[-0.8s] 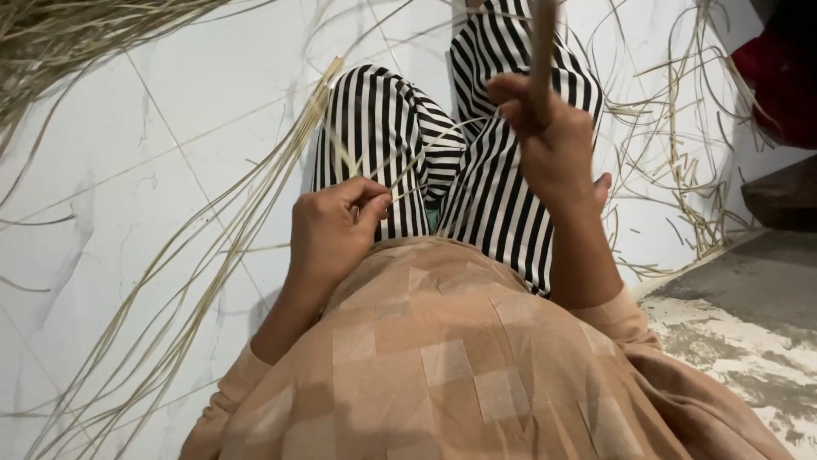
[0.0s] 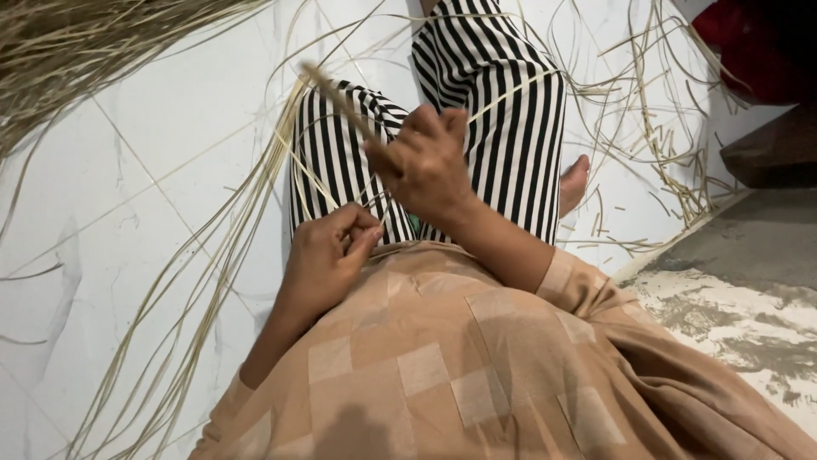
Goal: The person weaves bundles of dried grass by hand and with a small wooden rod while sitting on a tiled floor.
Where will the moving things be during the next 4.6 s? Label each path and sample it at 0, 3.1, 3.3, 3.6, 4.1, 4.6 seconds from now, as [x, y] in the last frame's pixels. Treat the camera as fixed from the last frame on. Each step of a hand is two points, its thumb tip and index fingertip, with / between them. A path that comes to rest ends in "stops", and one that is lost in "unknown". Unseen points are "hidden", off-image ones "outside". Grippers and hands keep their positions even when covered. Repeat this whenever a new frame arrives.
flat wooden rod: [357, 119] [636, 47] [388, 134] [529, 51] [456, 94] [398, 128]
small bunch of dried grass strips: [479, 112] [433, 201] [406, 179] [388, 109] [505, 99] [488, 104]
left hand: [380, 235]/[382, 232] [329, 198]/[317, 170] [371, 189]/[372, 165] [177, 134]/[121, 114] [318, 166]/[326, 160] [356, 182]/[356, 179]
right hand: [362, 145]/[390, 166] [569, 67]/[554, 99] [375, 201]/[346, 138] [500, 95]/[503, 95] [769, 42]/[783, 29] [430, 154]/[419, 129]

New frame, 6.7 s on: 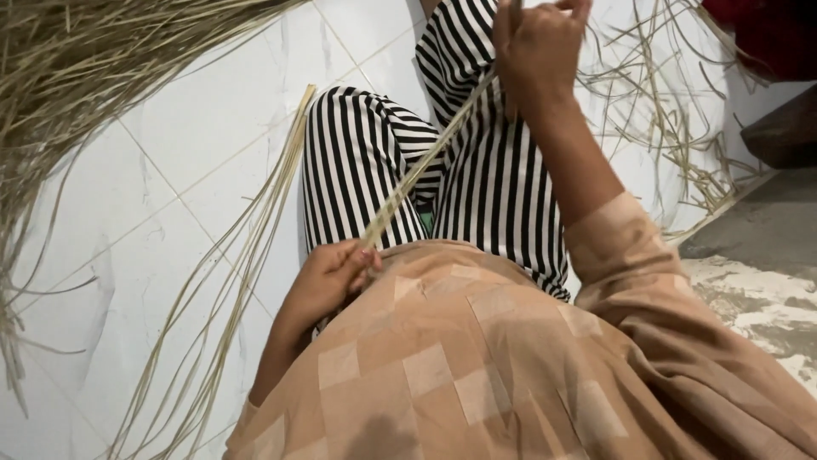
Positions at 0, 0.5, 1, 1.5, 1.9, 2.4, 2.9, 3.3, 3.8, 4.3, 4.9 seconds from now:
flat wooden rod: [513, 19] [345, 193] [388, 102] [379, 123] [351, 174] [468, 30] [337, 185] [428, 42] [338, 186] [483, 41] [415, 108]
small bunch of dried grass strips: [466, 109] [463, 114] [476, 77] [466, 99] [462, 101] [457, 130] [460, 106] [435, 142] [459, 110] [453, 132] [462, 95]
left hand: [370, 250]/[381, 269] [368, 235]/[367, 256] [368, 212]/[377, 243] [372, 222]/[382, 236] [376, 224]/[381, 245] [370, 240]/[379, 263] [362, 228]/[351, 266] [363, 237]/[369, 265] [368, 230]/[364, 260] [361, 243]/[365, 262] [365, 237]/[369, 255]
right hand: [496, 0]/[496, 59] [352, 209]/[373, 205] [397, 116]/[407, 123] [377, 146]/[390, 161] [350, 180]/[375, 192] [446, 36]/[460, 76] [336, 199]/[363, 205] [413, 63]/[429, 95] [344, 187]/[368, 199] [454, 57]/[457, 92] [401, 123]/[413, 143]

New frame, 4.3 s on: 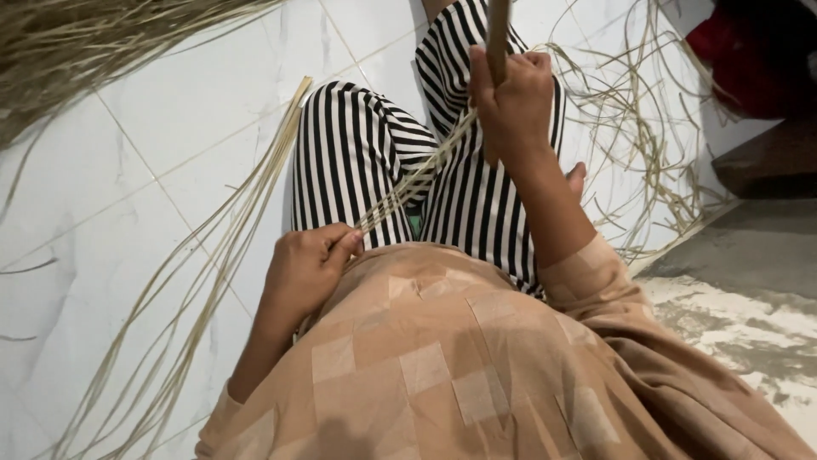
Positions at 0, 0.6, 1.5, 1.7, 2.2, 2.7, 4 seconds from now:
flat wooden rod: [497, 45] [425, 105] [385, 160] [491, 65] [674, 48] [345, 173] [367, 102]
small bunch of dried grass strips: [460, 132] [473, 96] [472, 111] [448, 137] [435, 101] [461, 109] [476, 94]
left hand: [359, 236]/[361, 256] [364, 231]/[366, 249] [361, 223]/[366, 233] [313, 221]/[326, 224] [325, 199]/[329, 200] [357, 220]/[357, 238] [377, 216]/[377, 231]
right hand: [467, 57]/[465, 93] [411, 117]/[419, 139] [372, 163]/[381, 174] [455, 88]/[464, 115] [589, 59]/[540, 90] [347, 186]/[367, 185] [383, 141]/[396, 156]

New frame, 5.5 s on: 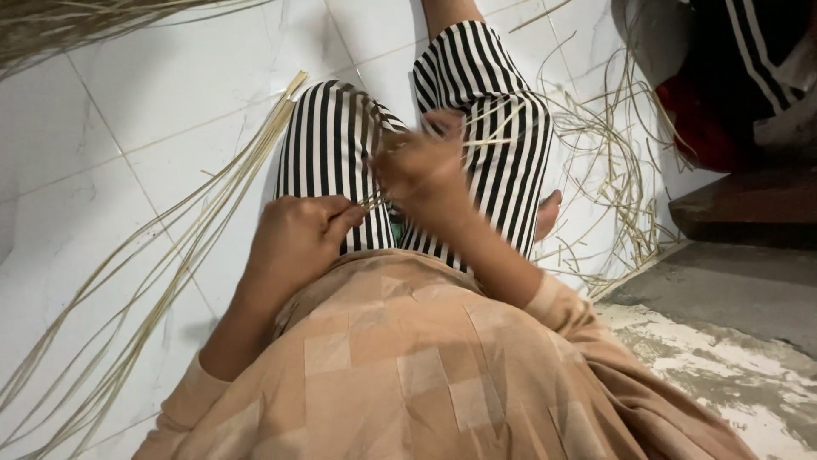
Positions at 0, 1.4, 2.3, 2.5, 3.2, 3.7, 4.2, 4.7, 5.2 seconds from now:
flat wooden rod: [380, 143] [424, 78] [501, 62] [304, 158] [593, 57] [386, 114] [594, 55] [434, 84] [597, 58]
small bunch of dried grass strips: [479, 132] [493, 119] [447, 162] [483, 131] [466, 158] [477, 128] [464, 143] [488, 120] [469, 151]
left hand: [360, 212]/[353, 234] [335, 226]/[340, 240] [309, 219]/[308, 238] [341, 216]/[337, 234] [290, 223]/[292, 242] [344, 224]/[345, 239] [297, 214]/[300, 239] [343, 212]/[341, 234] [311, 207]/[309, 232]
right hand: [388, 148]/[394, 152] [401, 131]/[412, 148] [482, 104]/[472, 113] [337, 191]/[348, 202] [543, 81]/[532, 119] [373, 155]/[389, 173] [542, 79]/[534, 97] [411, 135]/[407, 139] [546, 89]/[529, 109]

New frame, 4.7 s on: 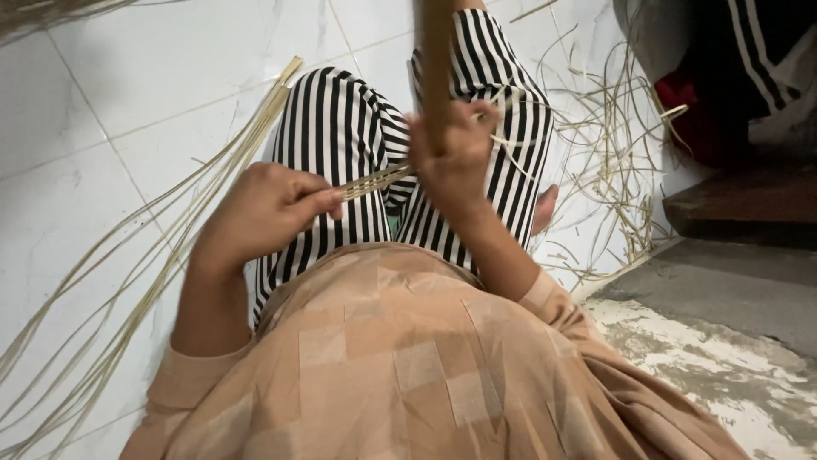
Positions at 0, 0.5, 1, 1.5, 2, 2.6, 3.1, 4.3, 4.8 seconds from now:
flat wooden rod: [437, 70] [602, 47] [457, 68] [737, 44] [585, 60] [410, 78] [371, 98] [348, 114] [343, 129]
small bunch of dried grass strips: [492, 109] [470, 140] [416, 161] [503, 131] [507, 168] [515, 136] [497, 118] [495, 148] [486, 148]
left hand: [341, 200]/[339, 223] [309, 195]/[306, 221] [321, 196]/[324, 220] [300, 193]/[317, 192] [382, 180]/[385, 174] [361, 225]/[358, 236] [378, 210]/[367, 227] [368, 220]/[362, 235] [364, 212]/[353, 235]
right hand: [412, 122]/[408, 127] [550, 78]/[532, 98] [421, 115]/[427, 132] [665, 76]/[643, 112] [403, 160]/[405, 166] [421, 130]/[434, 143] [378, 162]/[394, 181] [366, 155]/[380, 175] [368, 165]/[380, 184]

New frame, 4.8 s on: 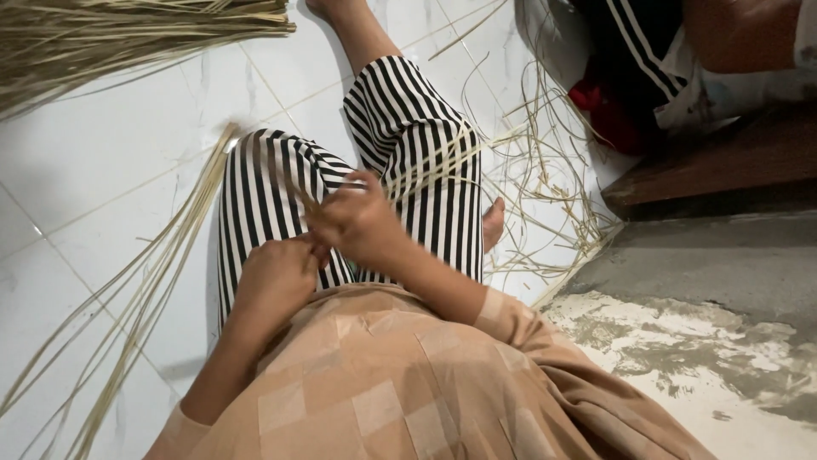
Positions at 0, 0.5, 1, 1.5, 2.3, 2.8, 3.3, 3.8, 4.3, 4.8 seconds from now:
flat wooden rod: [283, 179] [440, 67] [290, 165] [342, 132] [418, 83] [312, 144] [278, 156] [500, 55] [326, 136] [551, 55]
small bunch of dried grass strips: [421, 172] [412, 175] [426, 171] [436, 164] [401, 181] [424, 166] [412, 158] [412, 159] [420, 145] [418, 168]
left hand: [319, 252]/[312, 277] [288, 258]/[284, 286] [314, 259]/[307, 289] [302, 262]/[296, 288] [266, 271]/[266, 292] [300, 261]/[294, 293] [306, 236]/[307, 250] [267, 243]/[257, 277] [301, 228]/[296, 260] [253, 241]/[253, 275]
right hand: [313, 208]/[330, 223] [413, 122]/[424, 142] [321, 196]/[338, 207] [339, 184]/[350, 197] [394, 140]/[406, 156] [322, 197]/[338, 208] [294, 196]/[316, 212] [462, 91]/[454, 122] [312, 177]/[327, 192] [499, 93]/[498, 119]

